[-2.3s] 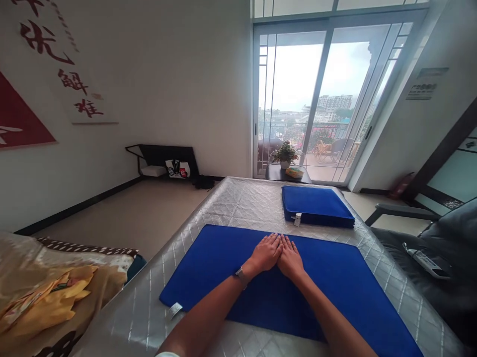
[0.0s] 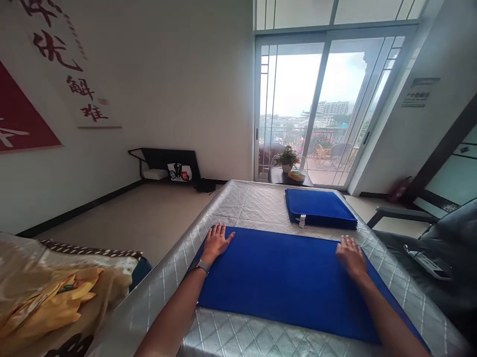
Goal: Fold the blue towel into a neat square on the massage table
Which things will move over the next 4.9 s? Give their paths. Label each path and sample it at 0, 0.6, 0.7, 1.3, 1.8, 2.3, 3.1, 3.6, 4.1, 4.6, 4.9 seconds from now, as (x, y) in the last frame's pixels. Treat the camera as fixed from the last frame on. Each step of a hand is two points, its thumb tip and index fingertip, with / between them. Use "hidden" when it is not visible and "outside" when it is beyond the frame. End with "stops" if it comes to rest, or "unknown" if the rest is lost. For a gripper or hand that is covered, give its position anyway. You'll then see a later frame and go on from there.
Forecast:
left hand: (234, 232)/(224, 224) (233, 232)/(224, 224) (233, 232)/(224, 224) (281, 237)/(272, 226) (235, 232)/(229, 223) (229, 231)/(223, 223) (227, 231)/(222, 223) (282, 247)/(279, 236) (225, 238)/(219, 228) (226, 238)/(220, 228) unknown
right hand: (338, 245)/(341, 238) (333, 252)/(337, 242) (347, 253)/(353, 245) (349, 252)/(355, 245) (349, 252)/(355, 245) (317, 243)/(317, 233) (346, 252)/(351, 244) (346, 252)/(351, 244) (348, 252)/(352, 244) (277, 249)/(282, 237) (310, 251)/(314, 241)

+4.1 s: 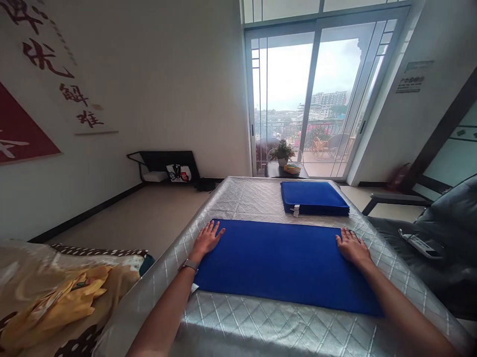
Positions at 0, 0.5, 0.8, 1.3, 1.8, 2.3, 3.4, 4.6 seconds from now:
right hand: (339, 236)/(344, 229) (271, 237)/(277, 227) (303, 238)/(307, 228) (343, 238)/(349, 231) (343, 239)/(349, 231) (344, 238)/(349, 231) (338, 235)/(340, 227) (286, 275)/(286, 257)

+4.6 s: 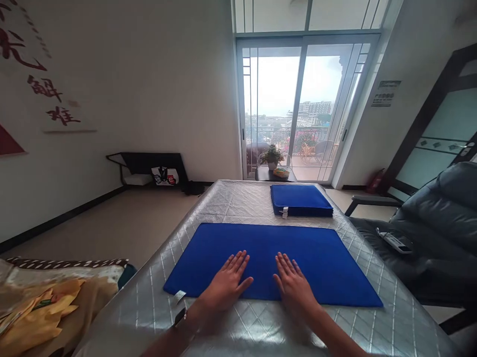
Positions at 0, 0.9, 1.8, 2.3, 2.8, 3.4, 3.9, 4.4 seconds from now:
blue towel with white tag: (270, 259) (270, 259) (270, 259) (270, 259) (256, 262) (230, 267) (230, 262) (230, 262)
left hand: (250, 282)/(251, 258) (184, 268)/(184, 254) (372, 307)/(366, 306) unknown
right hand: (275, 275)/(275, 258) (354, 277)/(344, 269) (335, 231)/(332, 231) (334, 230)/(332, 229) unknown

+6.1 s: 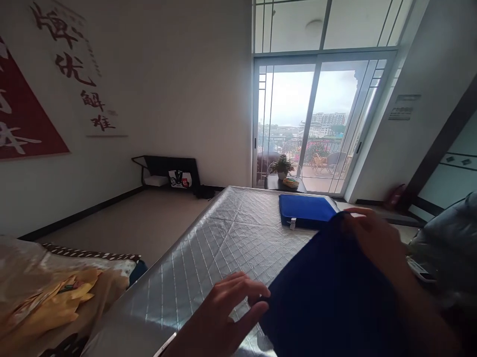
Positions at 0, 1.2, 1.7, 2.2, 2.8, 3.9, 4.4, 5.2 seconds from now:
blue towel with white tag: (335, 297) (278, 274) (289, 313) (285, 228) (277, 261) (275, 265) stops
left hand: (265, 308)/(269, 302) (223, 285)/(227, 286) (199, 272)/(205, 262) (227, 204)/(228, 203) (235, 278)/(236, 280) (244, 274)/(248, 275) (298, 289)/(295, 267) (242, 280)/(237, 262)

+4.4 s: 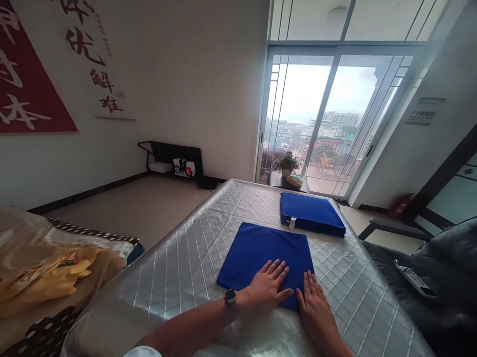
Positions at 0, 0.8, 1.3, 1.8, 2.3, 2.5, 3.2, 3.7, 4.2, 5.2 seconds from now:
left hand: (291, 293)/(290, 269) (235, 276)/(232, 256) (305, 268)/(301, 252) (255, 249)/(247, 237) (253, 250)/(244, 237) (252, 250)/(244, 238) (299, 257)/(295, 243) (264, 235)/(258, 226) (255, 234)/(248, 224) (299, 246)/(298, 238)
right hand: (298, 293)/(303, 276) (295, 261)/(302, 251) (299, 267)/(299, 255) (297, 264)/(301, 253) (295, 252)/(300, 244) (293, 244)/(299, 236) (296, 248)/(298, 237) stops

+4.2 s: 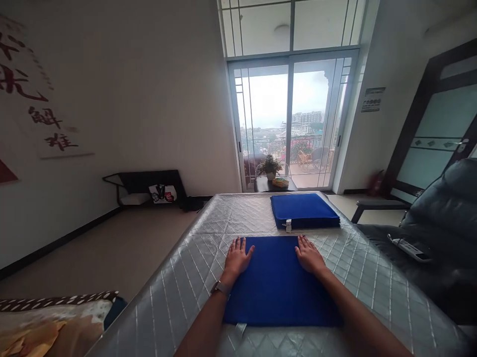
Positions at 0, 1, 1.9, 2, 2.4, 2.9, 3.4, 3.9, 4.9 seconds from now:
left hand: (253, 248)/(243, 240) (301, 249)/(298, 240) (255, 245)/(245, 238) (255, 245)/(245, 238) (305, 248)/(294, 237) (263, 250)/(254, 242) (257, 251)/(247, 242) (257, 251)/(246, 242) (257, 247)/(248, 239)

